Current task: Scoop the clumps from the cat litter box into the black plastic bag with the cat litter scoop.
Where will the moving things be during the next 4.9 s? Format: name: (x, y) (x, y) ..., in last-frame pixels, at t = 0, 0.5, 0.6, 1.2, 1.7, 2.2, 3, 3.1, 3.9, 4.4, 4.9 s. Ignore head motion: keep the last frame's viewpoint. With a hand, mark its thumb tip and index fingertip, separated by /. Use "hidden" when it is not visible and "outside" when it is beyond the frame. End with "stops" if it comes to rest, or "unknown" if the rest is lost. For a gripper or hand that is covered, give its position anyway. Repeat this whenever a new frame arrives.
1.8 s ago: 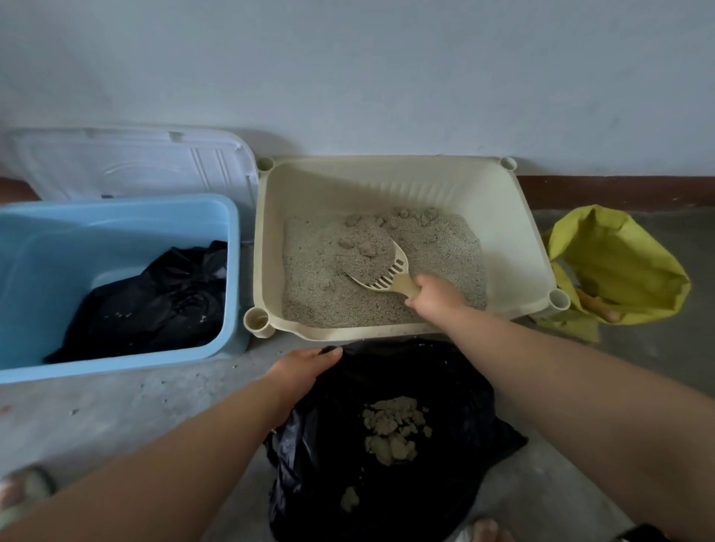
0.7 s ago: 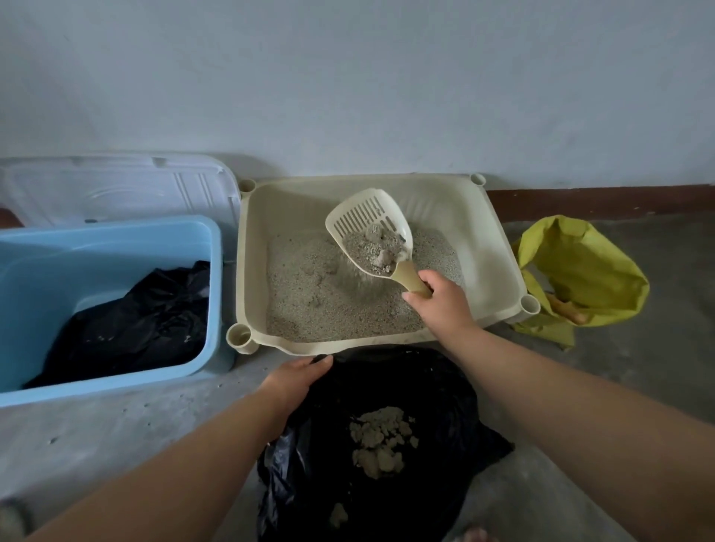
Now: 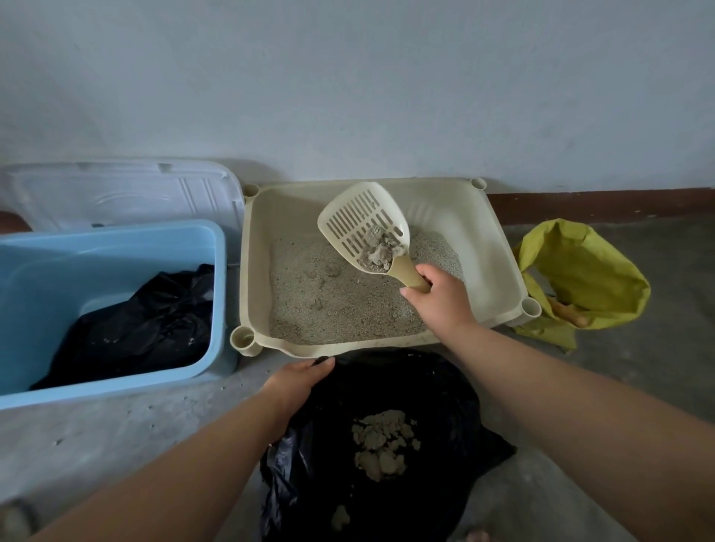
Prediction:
beige slotted litter scoop: (378, 242) (382, 258) (385, 259) (398, 390) (410, 291) (389, 301) (352, 294) (353, 291) (374, 282) (381, 284) (391, 301)
black plastic bag with clumps: (374, 449) (375, 450) (376, 451) (374, 462) (377, 457) (375, 441) (374, 431) (374, 432) (378, 436) (378, 437) (377, 446)
left hand: (337, 361)/(341, 369) (341, 361)/(344, 367) (341, 359)/(344, 366) (333, 356)/(336, 369) (341, 358)/(340, 370) (342, 354)/(343, 360) (334, 351)/(336, 362) (334, 353)/(336, 362) (346, 353)/(347, 361) (346, 353)/(350, 361) (346, 347)/(345, 355)
right hand: (402, 287)/(408, 273) (410, 299)/(418, 300) (415, 299)/(422, 299) (457, 382)/(448, 371) (450, 329)/(447, 313) (423, 303)/(424, 307) (377, 317)/(374, 294) (380, 318)/(378, 292) (402, 318)/(405, 288) (413, 317)/(413, 291) (434, 335)/(431, 315)

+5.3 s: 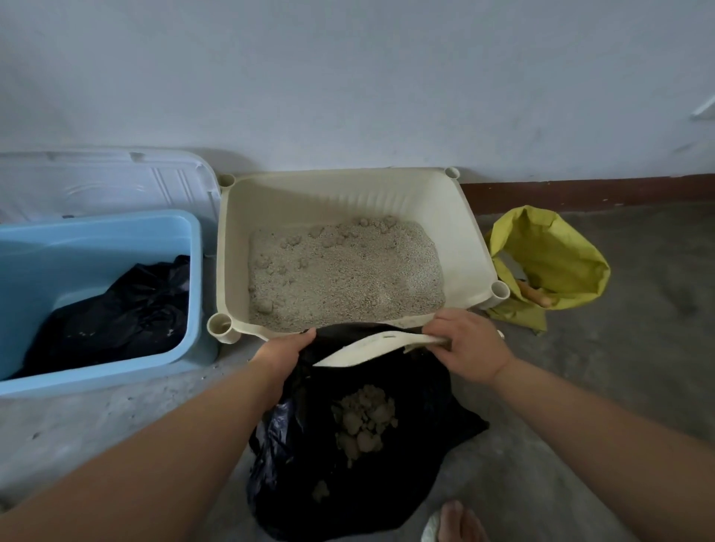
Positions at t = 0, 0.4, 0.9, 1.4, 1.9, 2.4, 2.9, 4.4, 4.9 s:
beige slotted litter scoop: (380, 344) (358, 281) (324, 298) (310, 292) (303, 294) (334, 279) (358, 287) (387, 288) (413, 275)
black plastic bag with clumps: (355, 430) (353, 428) (350, 420) (350, 418) (351, 418) (352, 421) (356, 426) (355, 427) (358, 405)
left hand: (321, 332)/(324, 346) (310, 334)/(312, 345) (309, 334)/(306, 341) (298, 340)/(297, 350) (302, 338)/(304, 344) (314, 334)/(314, 343) (322, 333)/(321, 345) (323, 334)/(327, 349) (319, 325)/(314, 333)
right hand: (428, 348)/(425, 345) (408, 305)/(401, 295) (356, 295)/(357, 302) (337, 308)/(332, 285) (339, 315)/(334, 290) (368, 310)/(364, 286) (398, 317)/(390, 301) (429, 320)/(424, 302) (444, 276)/(445, 268)

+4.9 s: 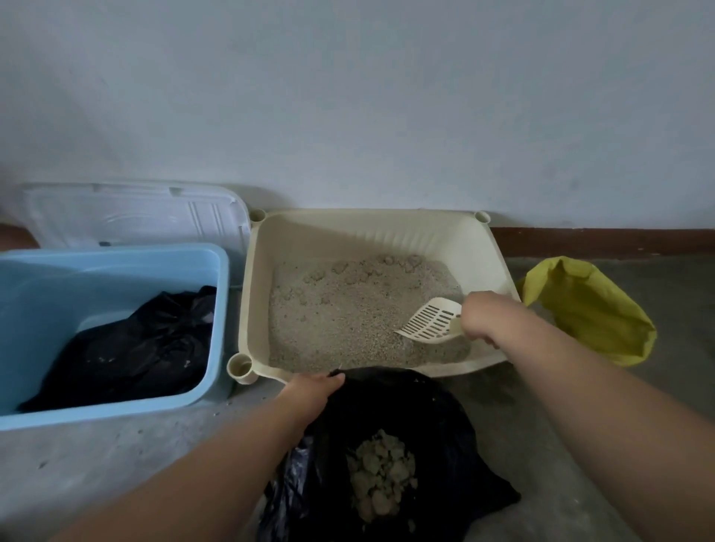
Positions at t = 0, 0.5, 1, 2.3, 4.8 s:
beige slotted litter scoop: (439, 322) (392, 302) (396, 279) (402, 311) (422, 294)
black plastic bag with clumps: (377, 464) (373, 466) (374, 474) (373, 487) (372, 477)
left hand: (340, 371)/(333, 377) (330, 371)/(323, 382) (332, 371)/(325, 381) (338, 379)/(332, 385) (307, 375)/(305, 368)
right hand: (473, 326)/(474, 316) (396, 330)/(400, 329) (393, 318)/(404, 316) (425, 353)/(438, 356) (429, 321)/(431, 319)

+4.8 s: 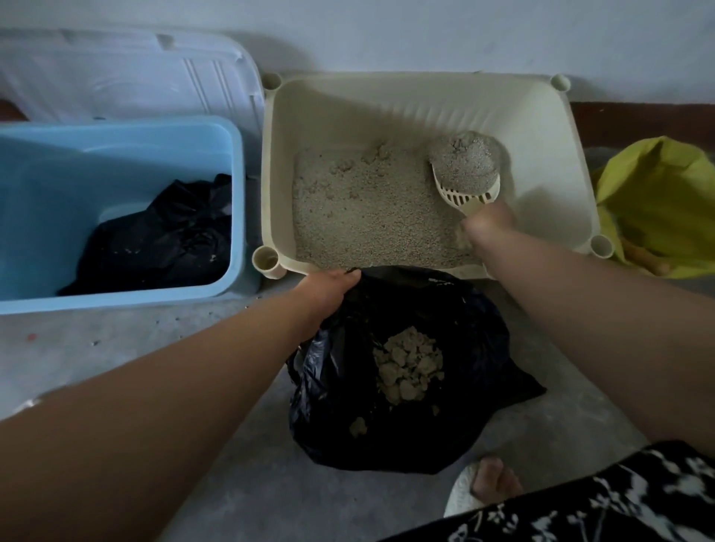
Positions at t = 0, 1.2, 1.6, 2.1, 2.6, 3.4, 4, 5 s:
beige slotted litter scoop: (468, 188) (483, 171) (469, 188) (451, 209) (442, 310) (468, 264) (488, 228) (437, 195)
left hand: (337, 272)/(334, 265) (371, 268)/(360, 273) (370, 271)/(363, 278) (370, 269)/(362, 277) (373, 277)/(376, 293) (383, 275)/(378, 290) (384, 273)/(372, 291) (372, 268)/(365, 279)
right hand: (474, 219)/(475, 218) (473, 213)/(488, 205) (475, 229)/(489, 219) (480, 264)/(487, 249) (496, 324)/(498, 311) unknown

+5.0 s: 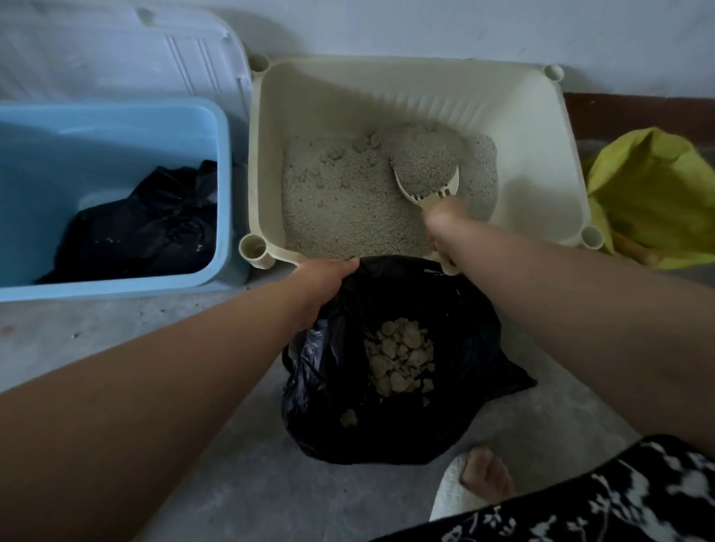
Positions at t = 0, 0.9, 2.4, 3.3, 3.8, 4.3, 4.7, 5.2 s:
beige slotted litter scoop: (429, 184) (454, 171) (447, 194) (465, 175) (466, 162) (470, 161) (474, 168) (464, 189)
left hand: (363, 257)/(356, 269) (360, 258)/(354, 270) (380, 265)/(377, 275) (373, 262)/(369, 271) (377, 263)/(373, 272) (381, 266)/(378, 279) stops
right hand: (431, 212)/(428, 213) (451, 206)/(463, 200) (453, 231)/(460, 226) (466, 210)/(465, 213) (466, 199)/(476, 193) (475, 199)/(486, 193) (472, 207)/(483, 204) (483, 211)/(491, 218)

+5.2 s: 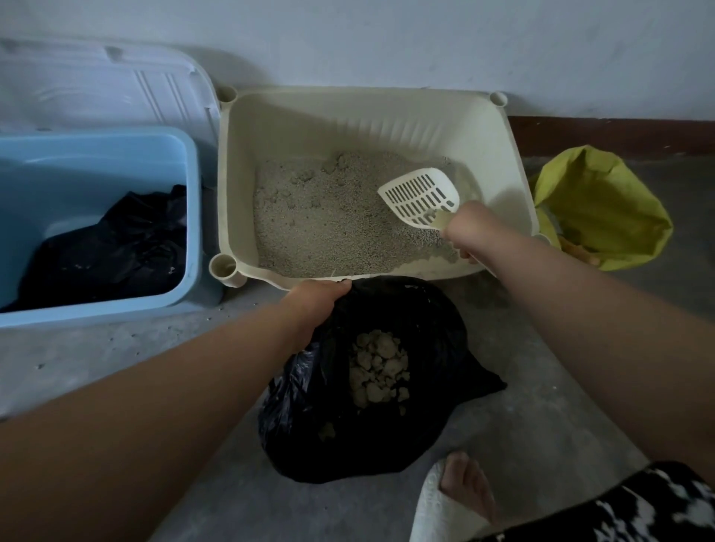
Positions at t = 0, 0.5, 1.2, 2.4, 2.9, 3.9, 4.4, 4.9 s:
beige slotted litter scoop: (426, 204) (396, 223) (351, 196) (367, 192) (384, 212) (378, 319) (398, 209) (341, 198)
left hand: (353, 282)/(353, 295) (346, 281)/(343, 295) (335, 278)/(336, 288) (340, 283)/(341, 297) (324, 276)/(321, 288) (329, 294)/(319, 287) (318, 290)/(315, 290) (315, 289)/(317, 291)
right hand: (444, 224)/(452, 230) (424, 243)/(423, 249) (360, 231)/(369, 228) (385, 227)/(396, 222) (416, 259)/(425, 252) (430, 318)/(414, 309) (435, 234)/(437, 221) (378, 211)/(374, 211)

